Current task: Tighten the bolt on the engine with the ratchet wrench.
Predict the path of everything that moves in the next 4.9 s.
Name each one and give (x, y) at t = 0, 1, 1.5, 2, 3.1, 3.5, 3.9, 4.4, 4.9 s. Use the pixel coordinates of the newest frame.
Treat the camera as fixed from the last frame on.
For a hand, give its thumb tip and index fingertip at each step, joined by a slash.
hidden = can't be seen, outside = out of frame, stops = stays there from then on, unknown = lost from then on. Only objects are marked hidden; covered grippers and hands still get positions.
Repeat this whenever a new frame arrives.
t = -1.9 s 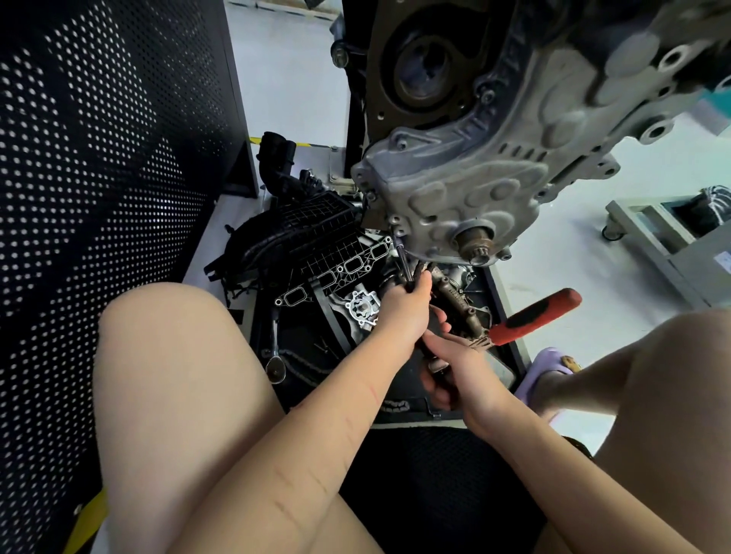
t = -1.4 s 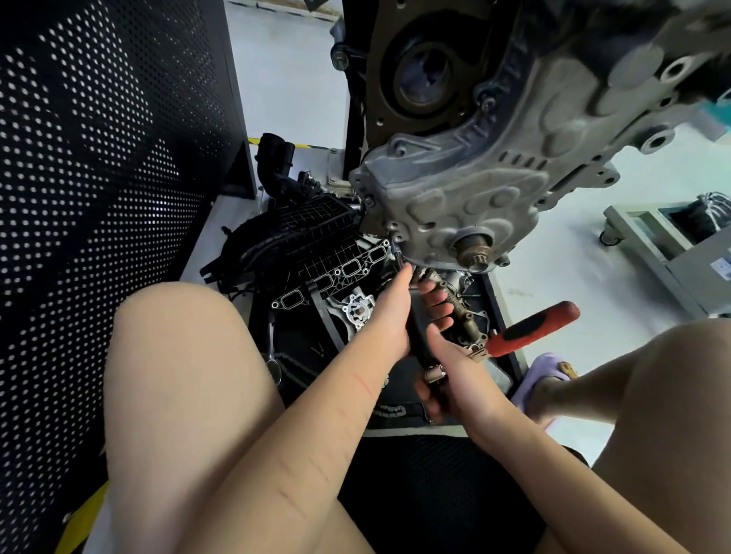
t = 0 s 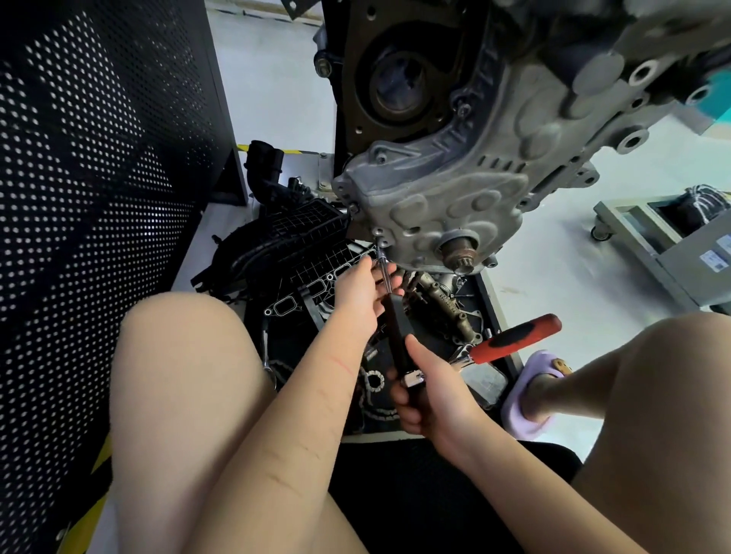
red-handled ratchet wrench: (484, 352) (473, 346) (486, 332) (491, 328) (494, 332) (497, 320) (467, 307) (495, 327) (466, 317)
black-handled socket driver: (394, 311) (380, 300) (381, 294) (381, 287) (386, 288) (388, 291) (390, 294) (389, 292) (390, 299)
left hand: (368, 258)/(386, 265) (357, 227)/(364, 228) (363, 223)/(368, 227) (364, 236)/(399, 257) (398, 240)/(405, 285) (399, 245)/(404, 290) (400, 250)/(394, 286) (406, 245)/(400, 281) (399, 268)/(392, 289)
right hand: (401, 335)/(390, 380) (382, 330)/(378, 377) (384, 322)/(372, 371) (391, 297)/(363, 352) (399, 294)/(375, 338) (396, 298)/(364, 341) (383, 308)/(392, 346) (399, 292)/(369, 329) (385, 312)/(389, 349)

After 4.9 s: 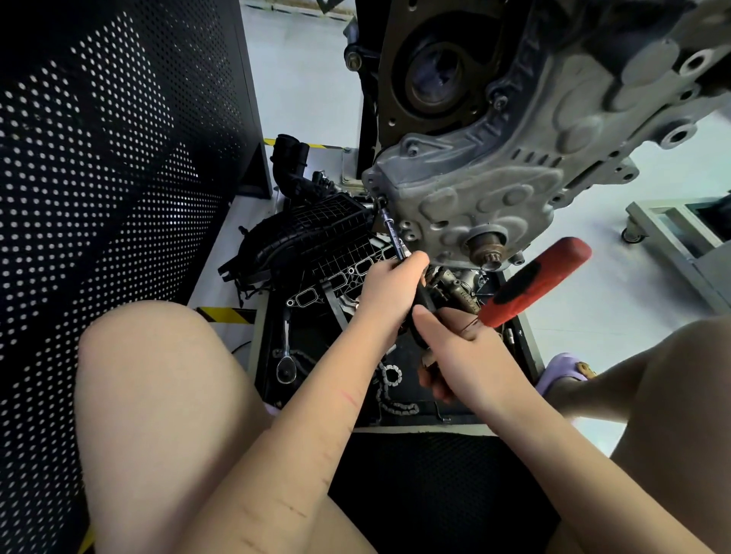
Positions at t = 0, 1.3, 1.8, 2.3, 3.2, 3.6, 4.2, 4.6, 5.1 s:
red-handled ratchet wrench: (495, 312) (485, 306) (527, 303) (537, 312) (523, 306) (530, 322) (503, 302) (524, 338) (505, 306)
left hand: (426, 261)/(419, 281) (426, 263)/(423, 292) (435, 263)/(440, 300) (432, 263)/(430, 296) (439, 268)/(429, 300) (430, 271)/(418, 300) (442, 268)/(421, 300) (436, 266)/(427, 303) (444, 275)/(421, 305)
right hand: (412, 304)/(415, 340) (403, 306)/(419, 348) (432, 278)/(403, 347) (420, 314)/(418, 351) (426, 329)/(441, 329) (440, 319)/(425, 349) (421, 329)/(438, 303) (451, 317)/(430, 356) (415, 333)/(440, 343)

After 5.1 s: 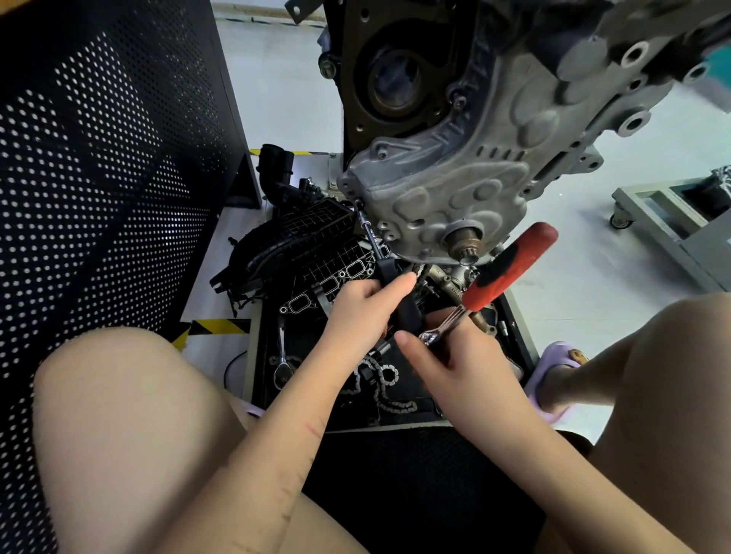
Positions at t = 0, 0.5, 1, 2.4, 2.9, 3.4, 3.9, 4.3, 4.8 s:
red-handled ratchet wrench: (476, 297) (499, 322) (501, 307) (489, 289) (501, 310) (503, 312) (486, 302) (479, 338) (476, 313)
left hand: (419, 272)/(401, 302) (408, 265)/(396, 309) (416, 268)/(400, 307) (403, 248)/(400, 291) (407, 253)/(416, 289) (411, 264)/(409, 296) (413, 267)/(412, 297) (407, 262)/(410, 293) (409, 263)/(409, 303)
right hand: (393, 330)/(416, 337) (418, 314)/(405, 349) (409, 321)/(411, 344) (394, 317)/(407, 319) (414, 307)/(404, 340) (415, 311)/(406, 338) (407, 320)/(417, 320) (419, 317)/(388, 342) (396, 333)/(405, 347)

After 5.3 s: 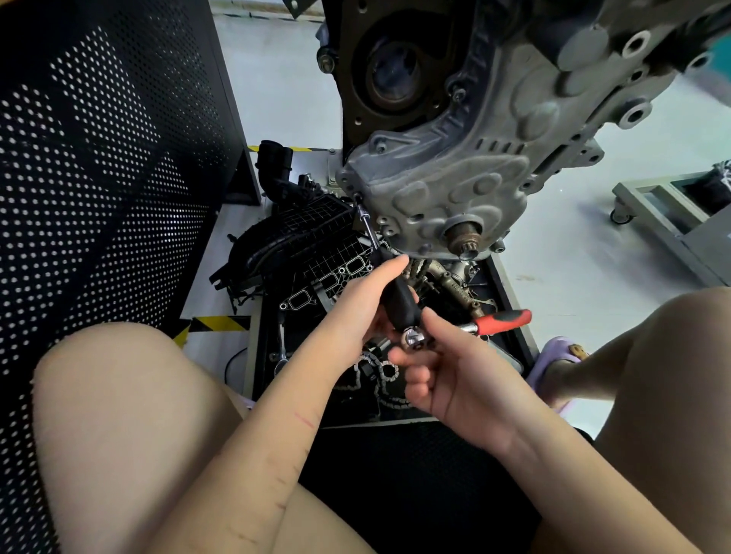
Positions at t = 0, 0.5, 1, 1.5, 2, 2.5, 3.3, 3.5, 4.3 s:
red-handled ratchet wrench: (484, 326) (490, 304) (497, 303) (482, 335) (470, 303) (491, 311) (467, 307) (469, 304) (492, 322)
left hand: (410, 256)/(418, 295) (416, 266)/(406, 302) (401, 258)/(404, 290) (400, 257)/(400, 288) (400, 261)/(400, 287) (399, 260)/(394, 290) (399, 260)/(396, 290) (399, 256)/(398, 291) (408, 256)/(408, 295)
right hand: (413, 309)/(389, 338) (405, 321)/(405, 340) (409, 312)/(406, 338) (410, 313)/(374, 339) (386, 323)/(382, 296) (406, 327)/(391, 338) (397, 315)/(390, 316) (402, 317)/(394, 328) (416, 342)/(389, 335)

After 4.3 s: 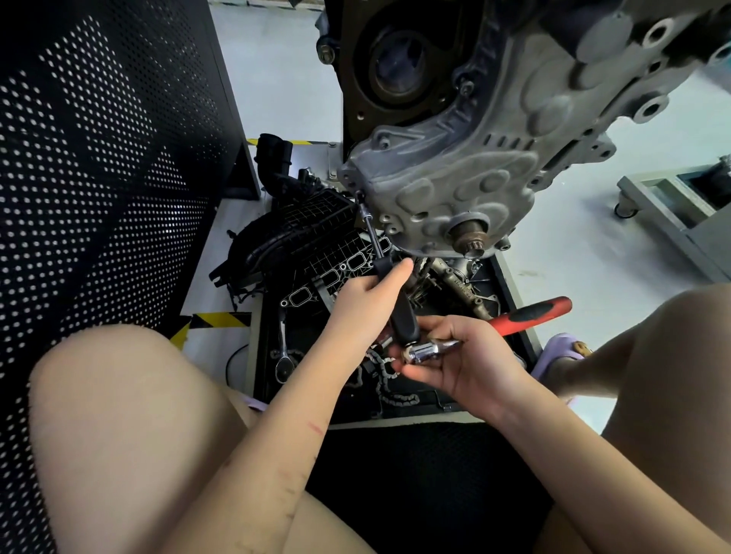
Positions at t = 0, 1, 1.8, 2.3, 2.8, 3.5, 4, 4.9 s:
red-handled ratchet wrench: (499, 326) (496, 329) (482, 315) (489, 317) (497, 330) (524, 334) (531, 331) (544, 298)
black-handled socket driver: (388, 279) (389, 276) (386, 277) (386, 275) (389, 281) (399, 265) (410, 257) (409, 245)
left hand: (412, 256)/(412, 297) (408, 256)/(401, 296) (411, 267)/(417, 302) (408, 270)/(407, 294) (391, 251)/(388, 278) (393, 226)/(392, 276) (416, 240)/(409, 270) (419, 225)/(443, 265)
right hand: (420, 345)/(393, 338) (417, 344)/(395, 338) (413, 325)/(401, 326) (412, 326)/(397, 327) (415, 333)/(396, 338) (431, 327)/(411, 306) (435, 321)/(417, 301) (435, 298)/(409, 300)

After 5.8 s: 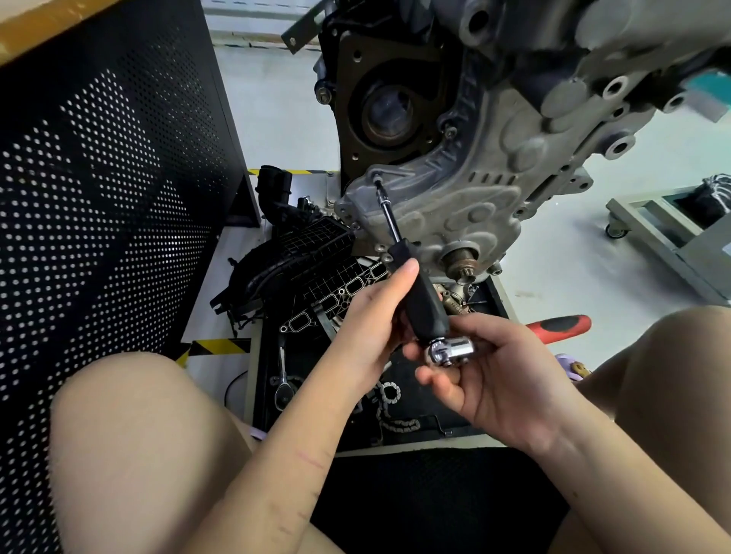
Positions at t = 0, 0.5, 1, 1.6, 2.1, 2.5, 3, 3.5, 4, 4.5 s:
red-handled ratchet wrench: (529, 334) (530, 319) (539, 324) (537, 318) (540, 339) (551, 315) (554, 314) (553, 310) (554, 306) (549, 315)
left hand: (418, 268)/(440, 302) (433, 265)/(425, 313) (423, 270)/(439, 296) (428, 272)/(440, 304) (430, 277)/(441, 296) (436, 282)/(436, 307) (443, 287)/(445, 304) (450, 297)/(452, 317) (447, 281)/(458, 309) (449, 288)/(459, 315)
right hand: (440, 324)/(415, 343) (437, 306)/(424, 328) (438, 313)/(413, 340) (436, 310)/(425, 317) (474, 296)/(442, 329) (446, 337)/(452, 324) (451, 335)/(438, 340) (456, 328)/(441, 337) (451, 326)/(429, 328) (458, 325)/(422, 338)

